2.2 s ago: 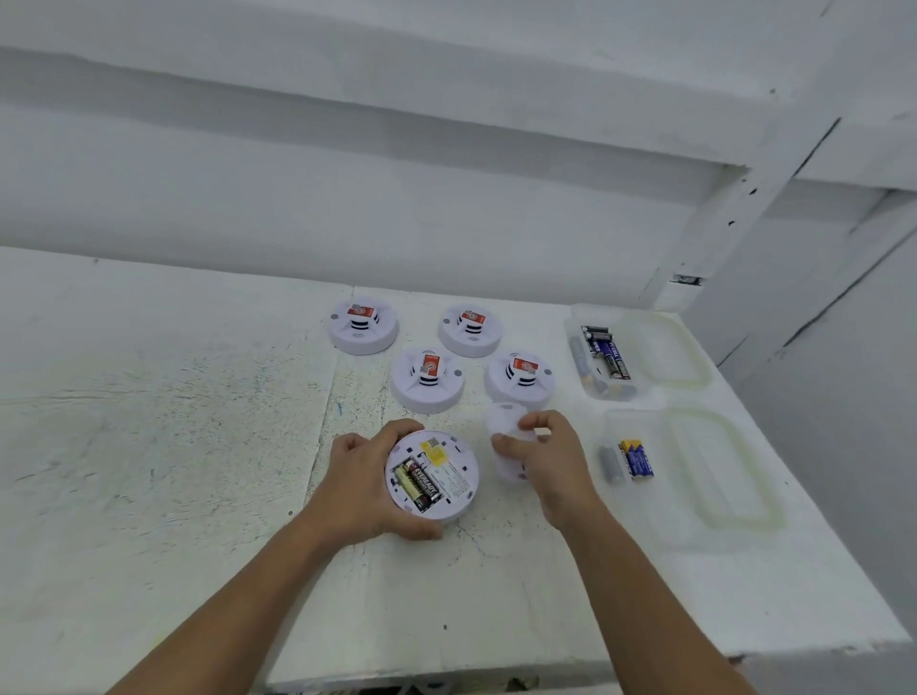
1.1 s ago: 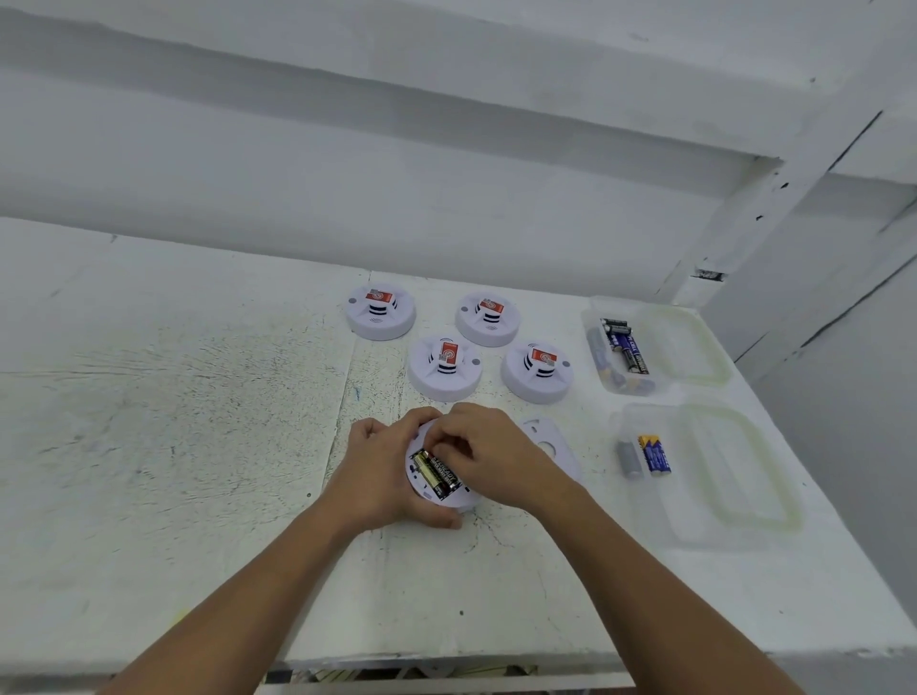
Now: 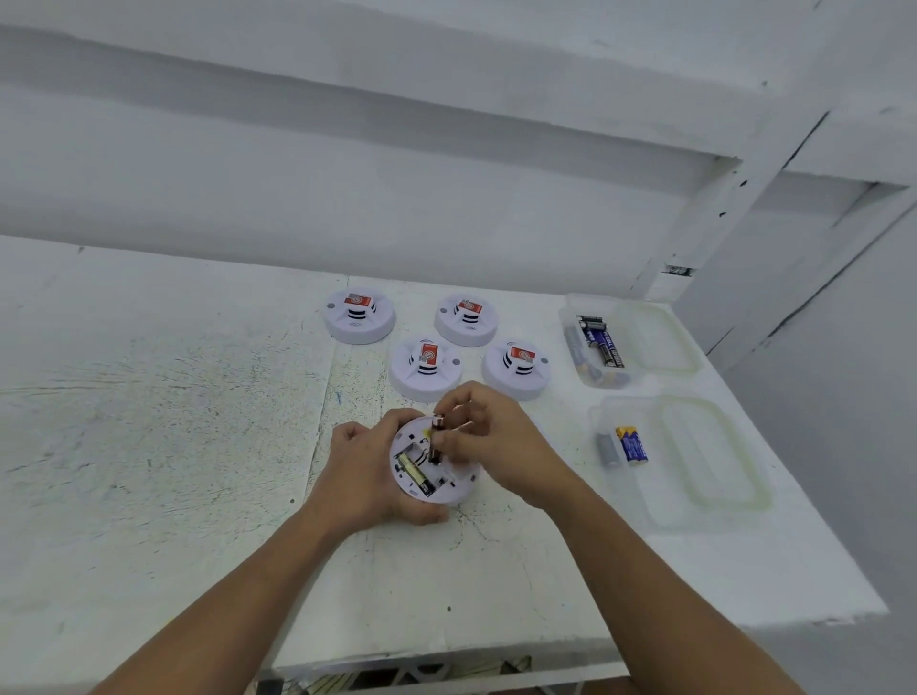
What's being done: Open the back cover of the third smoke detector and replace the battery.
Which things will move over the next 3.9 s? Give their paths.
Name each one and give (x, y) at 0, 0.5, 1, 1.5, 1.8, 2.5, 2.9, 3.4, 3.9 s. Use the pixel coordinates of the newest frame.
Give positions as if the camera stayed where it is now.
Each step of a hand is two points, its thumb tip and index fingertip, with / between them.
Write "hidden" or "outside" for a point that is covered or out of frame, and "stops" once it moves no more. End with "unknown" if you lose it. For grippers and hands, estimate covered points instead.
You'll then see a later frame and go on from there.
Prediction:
black AA battery: (436, 437) (634, 400) (640, 422) (647, 443) stops
right hand: (434, 440)/(438, 418) (635, 398)/(636, 384) (657, 438)/(652, 438) (675, 398)/(657, 402) (606, 375)/(594, 372) (445, 476)/(433, 480) (439, 470)/(436, 469) (452, 489)/(434, 477) (462, 493)/(443, 480)

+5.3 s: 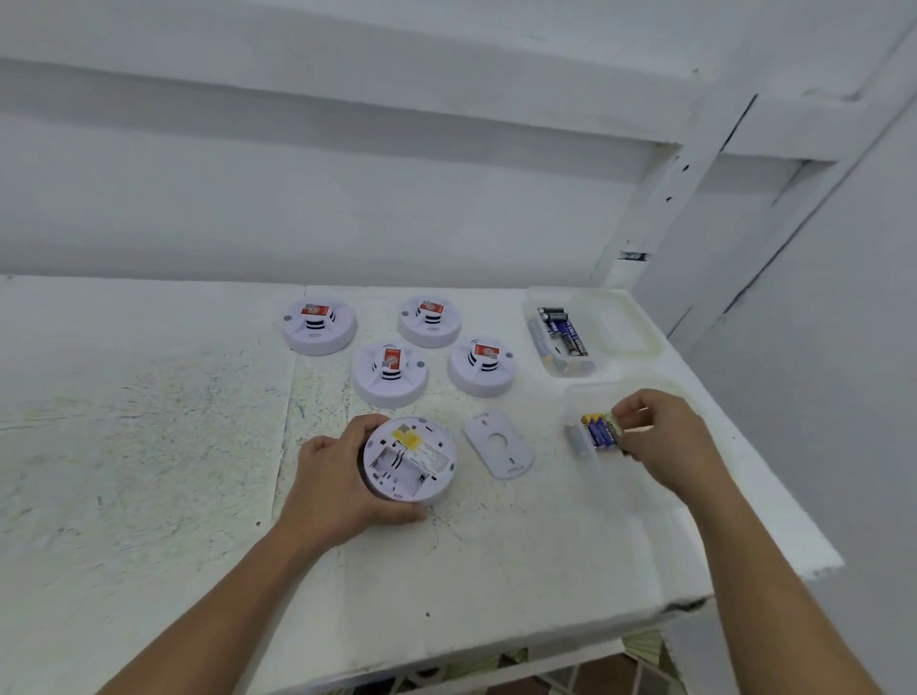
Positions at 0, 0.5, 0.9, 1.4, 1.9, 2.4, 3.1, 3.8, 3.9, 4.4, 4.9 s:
white round smoke detector: (410, 460) (411, 458) (419, 454) (426, 448) (430, 444) (430, 444) (417, 449) stops
black AA battery: hidden hidden hidden hidden hidden (556, 286) (423, 443) (417, 470) stops
left hand: (429, 514)/(396, 424) (431, 511)/(398, 424) (448, 500)/(405, 420) (457, 497)/(414, 414) (465, 490)/(412, 408) (463, 491)/(411, 407) (449, 496)/(408, 410) (445, 501)/(405, 412) stops
right hand: (631, 446)/(614, 423) (619, 475)/(596, 462) (624, 434)/(616, 428) (581, 323)/(564, 320) (562, 316)/(553, 318) (571, 279)/(567, 279) (435, 436)/(427, 434) (435, 473)/(418, 462) stops

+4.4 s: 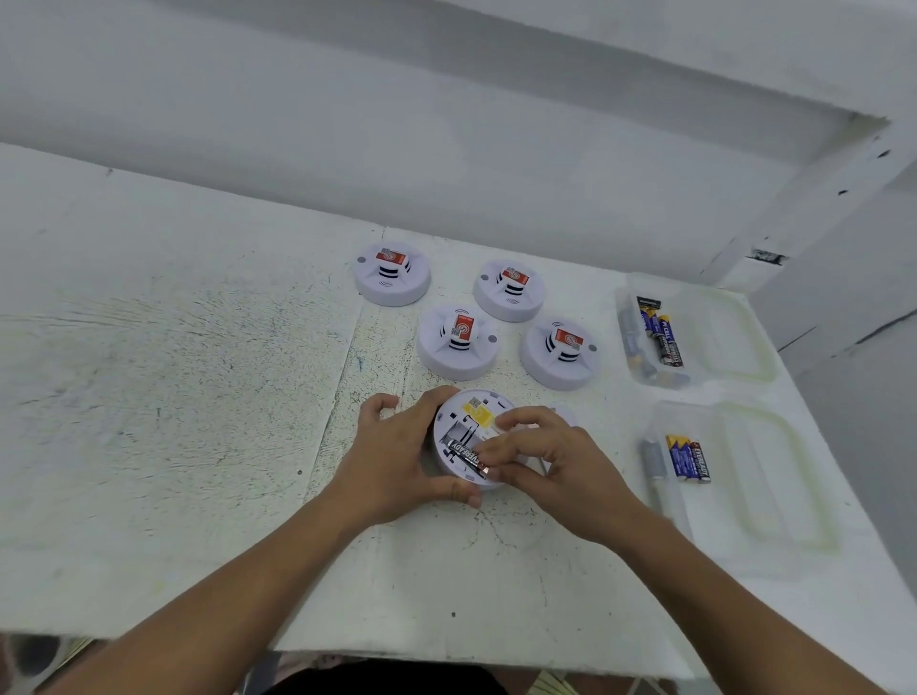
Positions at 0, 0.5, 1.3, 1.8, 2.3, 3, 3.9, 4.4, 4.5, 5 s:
black AA battery: hidden hidden hidden hidden hidden (671, 291) (501, 376) (477, 424) (475, 426) (475, 441)
left hand: (494, 505)/(466, 395) (494, 501)/(465, 395) (496, 505)/(472, 394) (501, 503)/(479, 400) (505, 504)/(479, 396) (507, 507)/(483, 398) (499, 502)/(474, 397) (500, 498)/(472, 388) (503, 502)/(473, 386) (508, 489)/(468, 389)
right hand: (491, 467)/(477, 456) (489, 466)/(475, 457) (502, 413)/(481, 422) (665, 333)/(660, 337) (672, 349)/(665, 339) (664, 294)/(668, 270) (499, 379)/(490, 355) (477, 431)/(469, 405) (475, 432)/(467, 409) (466, 445)/(458, 427)

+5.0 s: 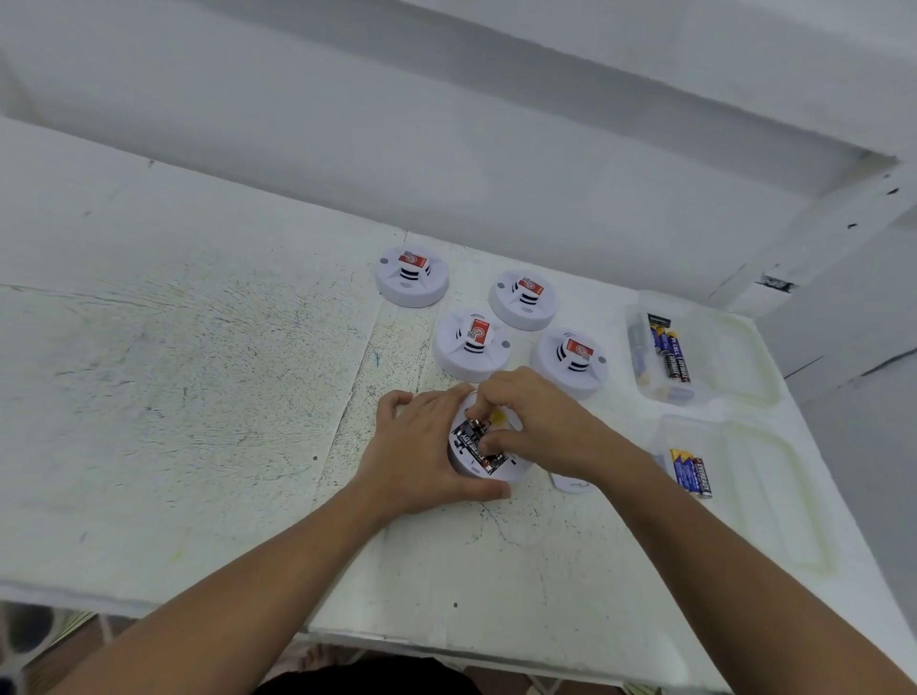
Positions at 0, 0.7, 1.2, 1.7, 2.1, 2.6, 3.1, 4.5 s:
white plastic back cover: (570, 476) (570, 476) (570, 476) (570, 476) (573, 458) (582, 457) (520, 463) (490, 452)
black AA battery: (486, 438) (482, 442) (481, 442) (483, 444) (484, 447) (483, 453) (482, 459) hidden
left hand: (515, 487)/(480, 390) (516, 489)/(480, 390) (516, 488)/(480, 393) (516, 491)/(483, 396) (514, 499)/(490, 408) (510, 514)/(497, 422) (506, 525)/(500, 420) (493, 523)/(490, 398)
right hand: (476, 442)/(470, 424) (470, 427)/(477, 400) (466, 423)/(475, 384) (470, 422)/(479, 382) (569, 415)/(572, 416) (563, 455)/(576, 472) (518, 453)/(507, 433) (498, 466)/(461, 447)

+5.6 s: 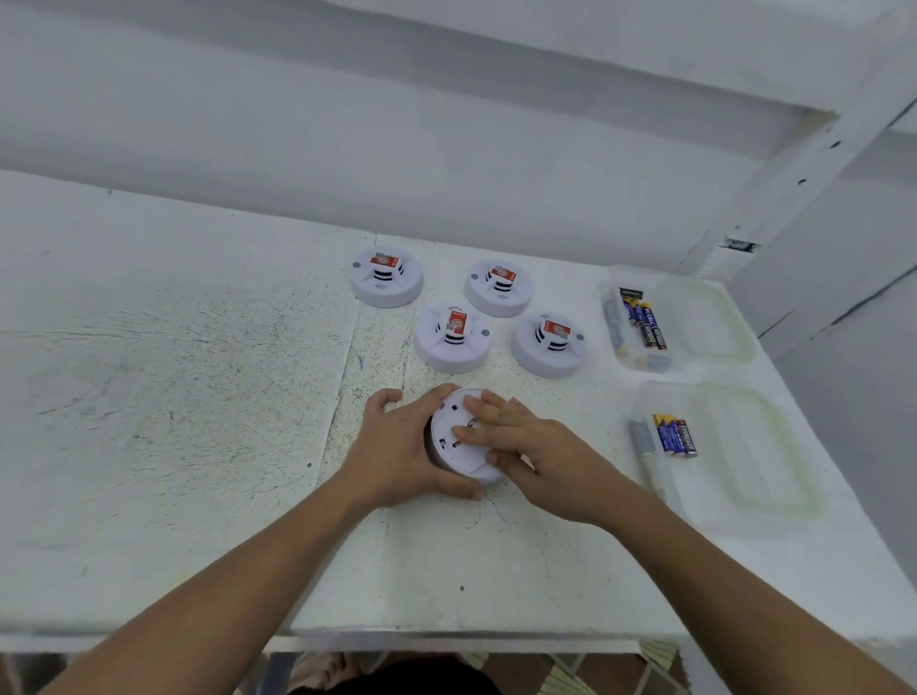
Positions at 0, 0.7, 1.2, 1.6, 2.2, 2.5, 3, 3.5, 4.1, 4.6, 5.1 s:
white round smoke detector: (470, 436) (488, 379) (472, 394) stops
left hand: (493, 499)/(472, 392) (460, 376)/(470, 373) (437, 396)/(443, 394) stops
right hand: (492, 450)/(453, 426) (523, 385)/(514, 362) (508, 393)/(491, 377) (508, 397)/(490, 382) stops

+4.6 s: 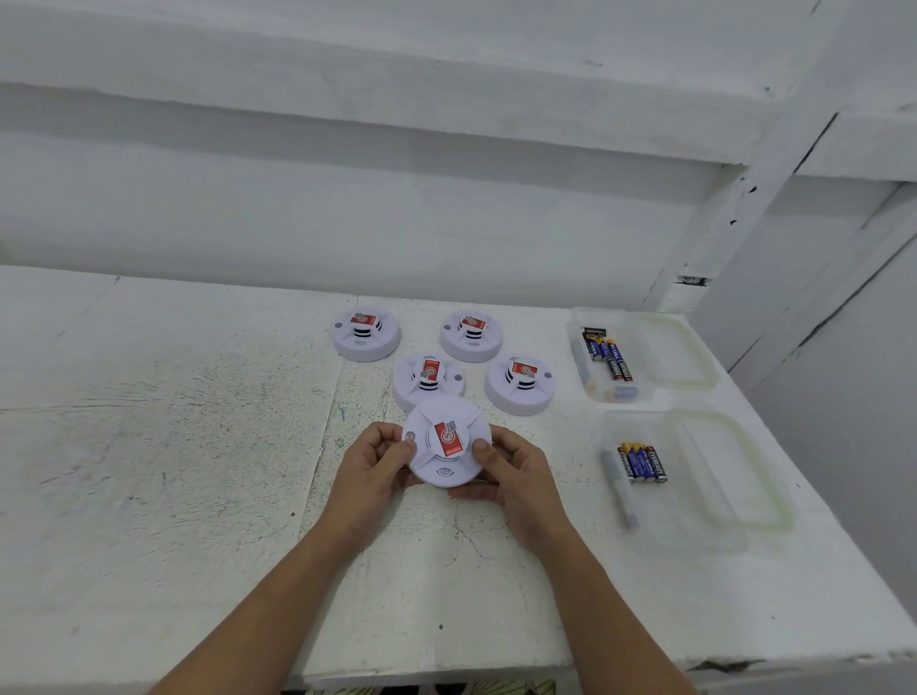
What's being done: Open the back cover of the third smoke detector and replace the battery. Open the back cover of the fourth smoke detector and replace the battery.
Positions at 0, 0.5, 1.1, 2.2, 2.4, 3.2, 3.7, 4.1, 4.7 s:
white round smoke detector: (447, 440) (447, 441) (448, 442) (314, 384) (308, 378) (316, 387) stops
white round smoke detector: (365, 332) (365, 332) (365, 332) (365, 332) (365, 332) (360, 333) (364, 321) (384, 318) (435, 471)
left hand: (412, 442)/(418, 441) (411, 443)/(418, 442) (412, 442)/(419, 440) (286, 373)/(284, 363) (277, 369)/(282, 355) (326, 320)/(313, 323) (337, 318)/(340, 319) (349, 282)/(337, 295) (418, 508)/(402, 449)
right hand: (475, 438)/(461, 426) (476, 439)/(461, 426) (475, 439)/(460, 428) (328, 390)/(341, 375) (323, 383)/(338, 372) (383, 325)/(376, 324) (391, 319)/(386, 314) (409, 287)/(414, 313) (463, 481)/(459, 472)

